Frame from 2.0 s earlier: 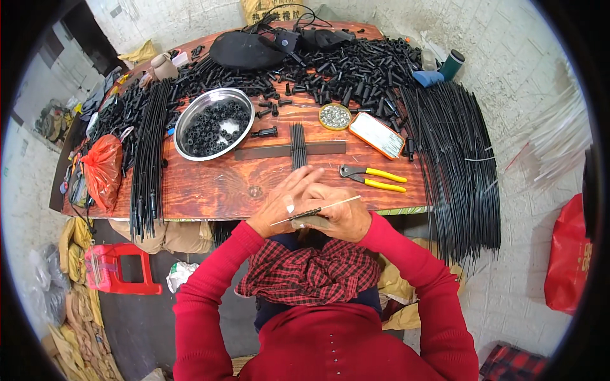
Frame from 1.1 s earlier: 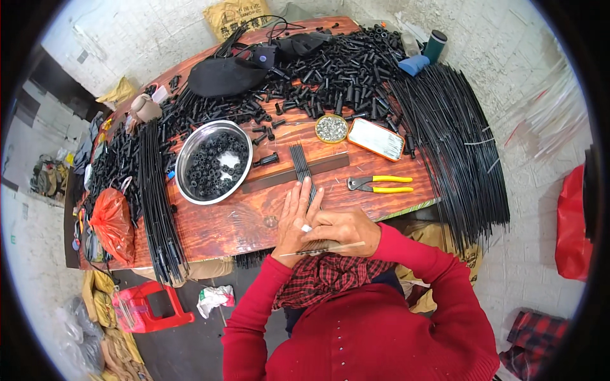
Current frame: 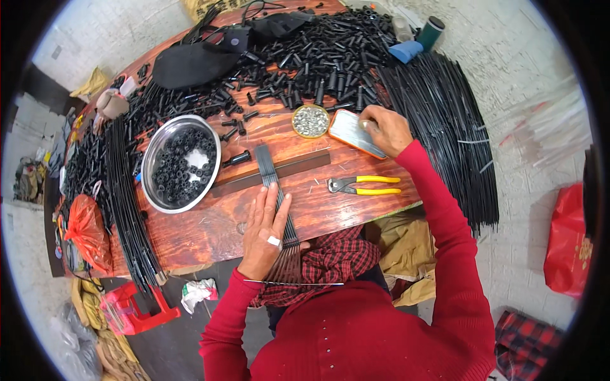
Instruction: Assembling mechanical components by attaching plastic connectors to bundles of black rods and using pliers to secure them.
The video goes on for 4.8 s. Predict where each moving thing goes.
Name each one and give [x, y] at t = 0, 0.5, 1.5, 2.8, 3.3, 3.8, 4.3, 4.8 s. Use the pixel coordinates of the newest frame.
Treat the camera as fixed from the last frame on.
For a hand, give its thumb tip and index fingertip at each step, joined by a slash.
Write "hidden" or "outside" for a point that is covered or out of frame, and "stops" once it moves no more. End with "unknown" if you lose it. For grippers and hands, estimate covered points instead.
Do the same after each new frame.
bundle of black rods: [283, 217] [289, 226] [289, 228] [283, 225] [285, 227] [287, 217] [285, 214] [291, 231]
thin silver wire: [363, 125] [268, 141] [266, 143] hidden hidden hidden hidden hidden
left hand: [308, 242]/[287, 195] [305, 240]/[289, 195] [301, 242]/[290, 196] [290, 227]/[290, 195] [293, 238]/[295, 208] [296, 242]/[294, 211] [296, 242]/[295, 213] [299, 246]/[301, 213]
right hand: [367, 125]/[366, 120] [296, 141]/[283, 135] [284, 141]/[275, 137] [301, 273]/[279, 257] [298, 277]/[287, 269] [301, 276]/[286, 267] [300, 271]/[285, 260] [301, 282]/[291, 271]

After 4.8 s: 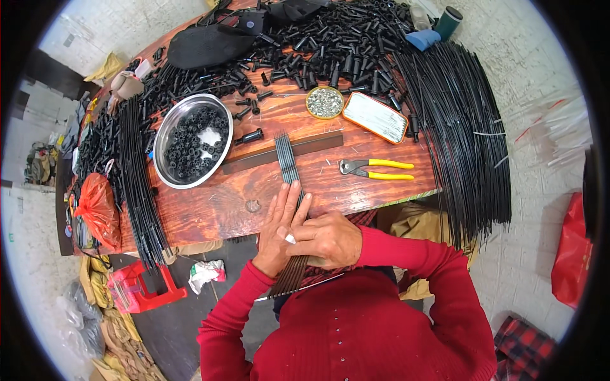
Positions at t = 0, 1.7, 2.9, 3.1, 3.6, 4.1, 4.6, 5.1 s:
bundle of black rods: [297, 211] [303, 238] [303, 238] [303, 238] hidden hidden hidden [303, 234]
left hand: [305, 227]/[309, 195] [319, 244]/[308, 202] unknown
right hand: [305, 264]/[295, 252] [312, 128]/[298, 128] [305, 129]/[293, 130] [305, 129]/[293, 129] [303, 131]/[293, 129] [294, 132]/[288, 128] [292, 132]/[285, 128] [298, 130]/[293, 124]

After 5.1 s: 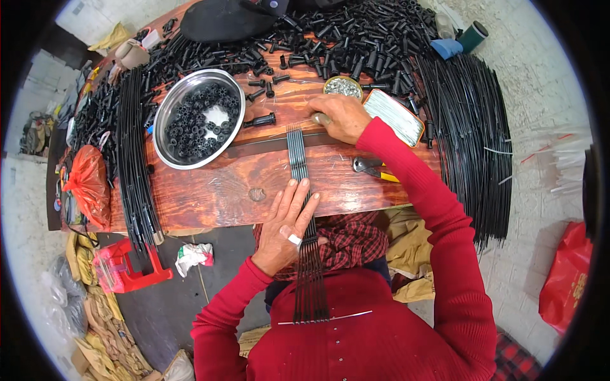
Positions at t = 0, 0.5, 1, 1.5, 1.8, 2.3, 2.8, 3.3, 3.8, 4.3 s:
bundle of black rods: [308, 229] [306, 203] [316, 203] [402, 210] [372, 217] [352, 208] [315, 265] [318, 289] [325, 257] [299, 205]
thin silver wire: hidden hidden hidden hidden hidden hidden [284, 298] [278, 299] [275, 268] [159, 125]
left hand: [325, 239]/[317, 193] [314, 219]/[321, 192] [286, 196]/[317, 172] [290, 165]/[300, 151] [324, 261]/[339, 256] [334, 268]/[336, 261] [305, 285]/[308, 278] [299, 308]/[303, 304] [307, 294]/[316, 267] [258, 256]/[252, 184]
right hand: [315, 119]/[310, 112] [329, 263]/[303, 244] [312, 257]/[312, 246] [421, 196]/[403, 170] [439, 147]/[418, 144] [388, 120]/[376, 114] [384, 251]/[375, 237] [345, 288]/[357, 291] [346, 263]/[356, 269] [299, 218]/[298, 226]

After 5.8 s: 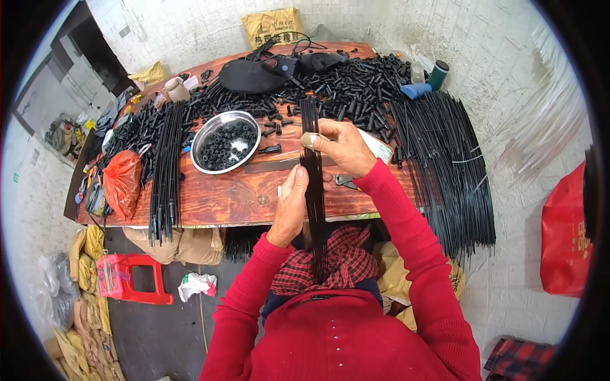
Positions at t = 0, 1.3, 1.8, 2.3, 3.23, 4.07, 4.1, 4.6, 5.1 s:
bundle of black rods: [314, 186] [339, 302] [340, 300] [340, 300] [340, 303] [341, 303] [341, 303] [340, 300] [335, 294]
left hand: [311, 169]/[321, 165] [305, 194]/[321, 186] [317, 199]/[326, 197] [319, 202]/[322, 195] [318, 204]/[321, 198] [320, 205]/[324, 201] [319, 204]/[323, 201] [315, 206]/[318, 204] [306, 202]/[310, 201]
right hand: [306, 140]/[304, 141] [325, 245]/[319, 248] [328, 233]/[318, 238] [334, 227]/[318, 222] [328, 232]/[317, 223] [329, 228]/[316, 221] [328, 228]/[316, 220] [323, 225]/[317, 222] [313, 223]/[311, 220]

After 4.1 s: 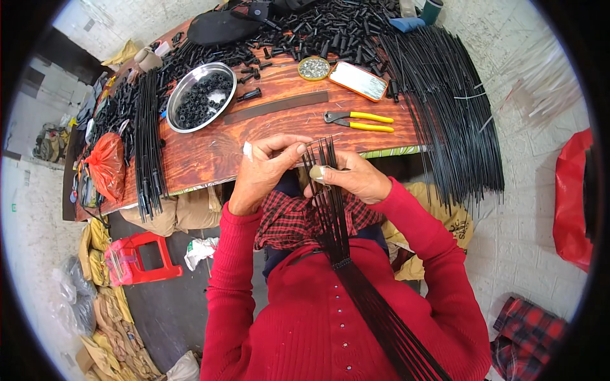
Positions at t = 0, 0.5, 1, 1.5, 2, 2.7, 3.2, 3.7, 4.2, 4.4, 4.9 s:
bundle of black rods: [340, 259] [340, 254] [334, 248] [339, 249] [342, 247] [344, 246] [344, 251] stops
large black plastic connector: [249, 95] [249, 95] [249, 95] [255, 93] [268, 83] [269, 107] [271, 131] [267, 148] stops
small black plastic connector: [256, 72] [256, 72] [256, 72] [256, 72] [256, 72] [272, 100] [288, 130] [287, 144] stops
left hand: [304, 147]/[309, 142] [302, 149]/[305, 147] [292, 146]/[297, 146] [264, 95]/[257, 89] [269, 91]/[266, 89] [260, 75]/[253, 76] [281, 132]/[293, 131] [280, 147]/[288, 144] [283, 144]/[292, 139] [285, 145]/[295, 139] [279, 143]/[287, 139]
right hand: [317, 173]/[304, 166] [312, 170]/[307, 167] [303, 169]/[300, 167] [307, 167]/[310, 168] [312, 167]/[313, 167] [316, 164]/[316, 164] [320, 166]/[317, 167] [309, 171]/[303, 168] [314, 169]/[308, 167] [315, 168]/[310, 168] [314, 169]/[312, 171]

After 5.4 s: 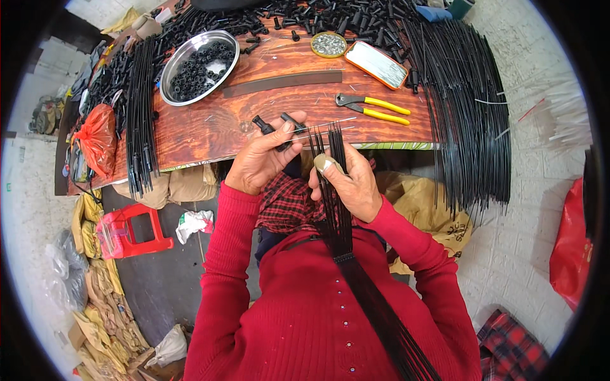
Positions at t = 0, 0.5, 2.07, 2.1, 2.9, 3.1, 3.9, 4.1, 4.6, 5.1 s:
large black plastic connector: [266, 128] [266, 129] [253, 143] [252, 143] [258, 141] [255, 145] [249, 153] [245, 150] [250, 148] [255, 149]
thin silver wire: [326, 125] [324, 125] [311, 129] [311, 129] [313, 128] [309, 130] [301, 132] [299, 133] stops
left hand: [288, 125]/[299, 116] [288, 128]/[299, 121] [274, 145]/[296, 128] [275, 145]/[296, 127] [298, 144]/[301, 130] [296, 143]/[298, 135] [291, 147]/[289, 123] [287, 147]/[285, 122] [281, 148]/[286, 129] [285, 147]/[291, 132]
right hand: [322, 158]/[320, 161] [322, 157]/[318, 161] [314, 162]/[307, 157] [314, 162]/[307, 157] [314, 161]/[308, 155] [313, 162]/[305, 157] [312, 160]/[300, 162] [311, 160]/[298, 164] [304, 159]/[291, 161] [310, 154]/[288, 150]

